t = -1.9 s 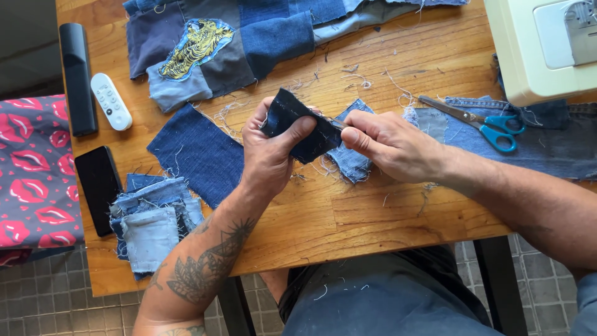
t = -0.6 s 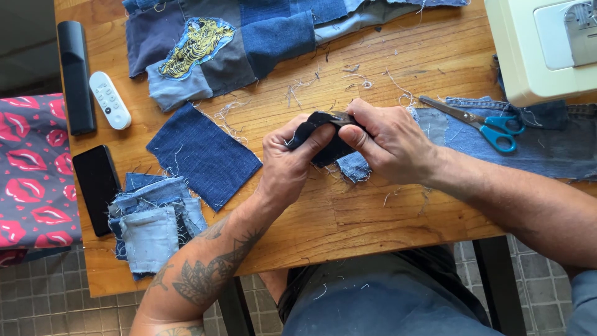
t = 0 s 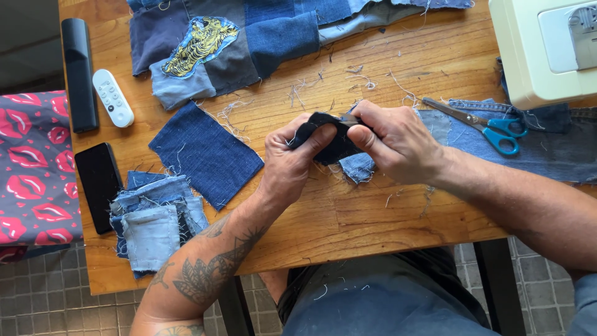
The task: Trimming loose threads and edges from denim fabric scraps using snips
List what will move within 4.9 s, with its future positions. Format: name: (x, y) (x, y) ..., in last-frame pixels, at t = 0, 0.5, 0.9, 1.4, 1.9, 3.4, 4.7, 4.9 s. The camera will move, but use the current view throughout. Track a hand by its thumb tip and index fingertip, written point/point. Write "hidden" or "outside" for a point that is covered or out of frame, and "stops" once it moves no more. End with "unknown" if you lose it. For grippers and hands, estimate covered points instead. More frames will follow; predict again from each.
dark navy denim scrap: (327, 140) (330, 141) (335, 144) (326, 135) (308, 124) (330, 139) (347, 138) (346, 142)
small blue-handled thread snips: (350, 119) (349, 121) (366, 115) (387, 109) (349, 119) hidden (401, 97) (387, 121)
left hand: (335, 130)/(335, 131) (337, 132)/(335, 129) (342, 133)/(337, 132) (335, 130)/(322, 120) (314, 117)/(290, 111) (336, 129)/(324, 121) (340, 133)/(346, 115) (339, 133)/(346, 117)
right hand: (352, 125)/(359, 133) (352, 126)/(359, 135) (359, 115)/(360, 128) (355, 112)/(361, 125) (354, 114)/(356, 136) (358, 113)/(356, 128) (371, 90)/(370, 92) (353, 117)/(350, 113)

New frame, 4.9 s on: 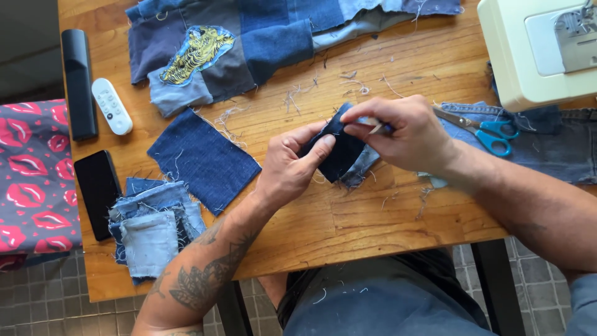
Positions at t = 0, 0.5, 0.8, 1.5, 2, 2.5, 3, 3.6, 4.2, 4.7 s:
dark navy denim scrap: (340, 147) (336, 136) (333, 148) (339, 145) (337, 144) (313, 128) (313, 137) stops
small blue-handled thread snips: (379, 125) (395, 103) (373, 129) (391, 108) (371, 123) (374, 116) (374, 128) (379, 121) (393, 105) (349, 113)
left hand: (333, 138)/(340, 121) (324, 128)/(328, 117) (335, 133)/(333, 125) (323, 131)/(337, 136) (321, 128)/(336, 131) (289, 109)/(305, 108) (333, 130)/(319, 120) (333, 134)/(319, 125) (330, 138)/(318, 127) (313, 125)/(319, 110)
right hand: (346, 121)/(343, 118) (356, 103)/(363, 98) (336, 134)/(339, 126) (360, 99)/(366, 100) (353, 119)/(352, 116) (351, 113)/(354, 103) (335, 120)/(335, 116) (348, 114)/(348, 114) (370, 92)/(371, 101) (348, 126)/(345, 95)

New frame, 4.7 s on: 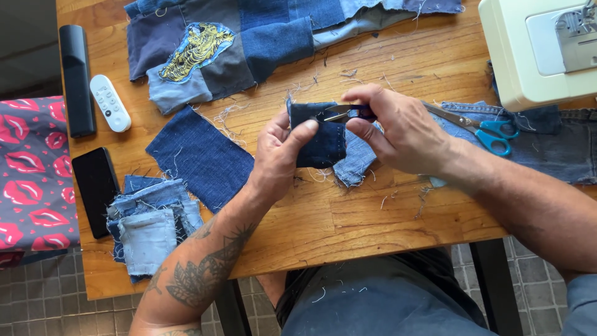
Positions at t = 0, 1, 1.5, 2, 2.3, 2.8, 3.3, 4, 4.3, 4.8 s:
dark navy denim scrap: (318, 134) (324, 140) (319, 131) (310, 124) (316, 129) (321, 130) (334, 150) (329, 145) (330, 147) (354, 121)
small blue-handled thread snips: (351, 112) (345, 118) (377, 91) (388, 111) (384, 107) (398, 105) (381, 110) (341, 123) (356, 143) (389, 188)
left hand: (314, 124)/(321, 109) (323, 124)/(327, 129) (315, 113)/(322, 115) (304, 106)/(311, 109) (313, 112)/(318, 116) (316, 136)/(304, 123) (329, 131)/(326, 124) (322, 126)/(318, 120) (322, 128)/(320, 121) (309, 118)/(287, 122)
right hand: (350, 126)/(347, 94) (346, 122)/(347, 112) (363, 101)/(357, 91) (352, 104)/(352, 116) (346, 105)/(346, 113) (364, 93)/(365, 98) (358, 111)/(352, 102) (348, 126)/(341, 123) (349, 122)/(341, 123) (369, 161)/(363, 159)

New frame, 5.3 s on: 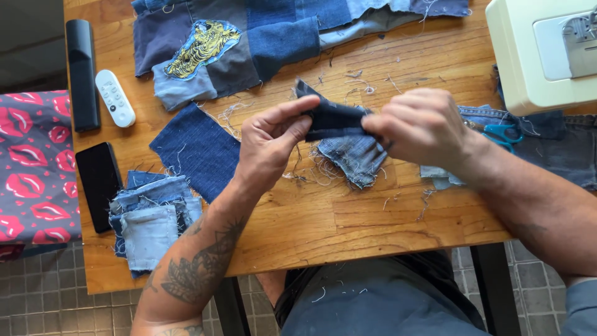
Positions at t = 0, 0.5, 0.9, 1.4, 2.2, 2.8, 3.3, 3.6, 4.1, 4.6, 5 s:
dark navy denim scrap: (334, 116) (340, 114) (333, 111) (341, 107) (322, 126) (320, 128) (316, 121) (318, 120) (311, 128) (306, 128) (301, 126)
small blue-handled thread snips: (383, 143) (361, 158) (369, 147) (403, 86) (378, 145) (358, 161) (397, 109) (388, 106) (378, 138) (367, 160) (360, 170)
left hand: (308, 119)/(310, 95) (335, 146)/(330, 101) (325, 140)/(317, 92) (327, 141)/(317, 91) (336, 141)/(323, 105) (336, 144)/(322, 103) (326, 135)/(308, 94) (330, 137)/(316, 99) (325, 130)/(311, 124) (332, 141)/(329, 130) (326, 136)/(324, 125)
right hand: (375, 126)/(367, 125) (345, 133)/(329, 129) (356, 124)/(354, 130) (372, 81)/(393, 113) (346, 132)/(342, 125) (345, 142)/(347, 142) (382, 96)/(387, 93) (356, 118)/(352, 123) (346, 139)/(342, 144) (342, 138)/(329, 135) (345, 151)/(337, 145)

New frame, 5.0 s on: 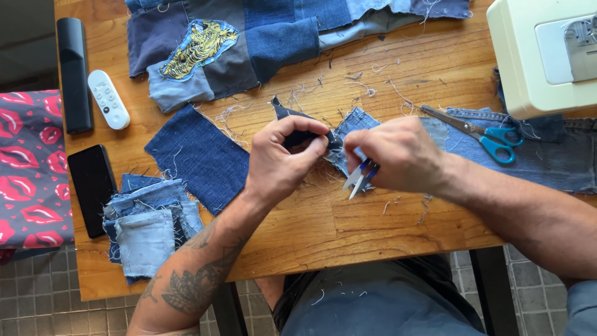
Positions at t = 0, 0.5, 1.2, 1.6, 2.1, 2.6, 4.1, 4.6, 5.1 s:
dark navy denim scrap: (303, 128) (316, 125) (322, 137) (320, 136) (325, 125) (328, 113) (324, 157) (332, 151) (336, 152)
small blue-handled thread snips: (363, 174) (380, 147) (389, 142) (391, 138) (393, 143) (399, 99) (357, 126) (369, 136) (398, 114)
left hand: (328, 138)/(326, 127) (331, 143)/(330, 130) (336, 143)/(329, 106) (334, 142)/(321, 109) (330, 136)/(328, 113) (331, 144)/(312, 83) (328, 131)/(325, 135) (332, 132)/(332, 134) (341, 136)/(340, 134)
right hand: (348, 154)/(339, 147) (353, 132)/(345, 129) (356, 142)/(354, 126) (364, 124)/(360, 122) (358, 131)/(360, 120) (371, 88)/(367, 115) (353, 131)/(349, 112) (344, 145)/(348, 132) (360, 112)/(361, 116)

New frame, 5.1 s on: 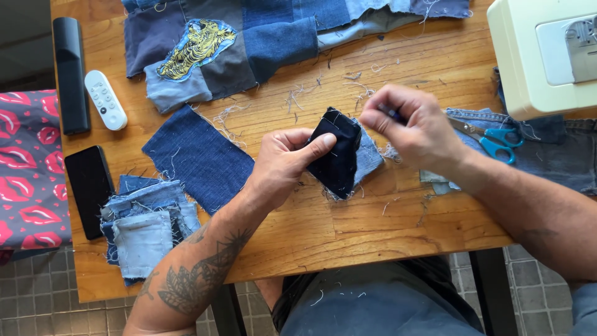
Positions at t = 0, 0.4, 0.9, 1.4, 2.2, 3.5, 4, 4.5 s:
dark navy denim scrap: (334, 154) (334, 159) (334, 167) (332, 165) (339, 170) (324, 150) (319, 143) (325, 140)
small blue-handled thread snips: (396, 116) (418, 93) (371, 140) (375, 147) (396, 118) (379, 153) (400, 108) (419, 93)
left hand: (339, 138)/(338, 136) (331, 141)/(337, 137) (342, 144)/(341, 139) (341, 146)/(341, 140) (347, 155)/(347, 150) (319, 123)/(322, 129) (330, 127)/(324, 131) (324, 117)/(331, 123)
right hand: (358, 114)/(359, 118) (378, 92)/(377, 73) (348, 141)/(343, 136) (350, 149)/(350, 138) (362, 121)/(365, 114) (348, 141)/(338, 140) (385, 96)/(379, 95) (381, 74)/(375, 91)

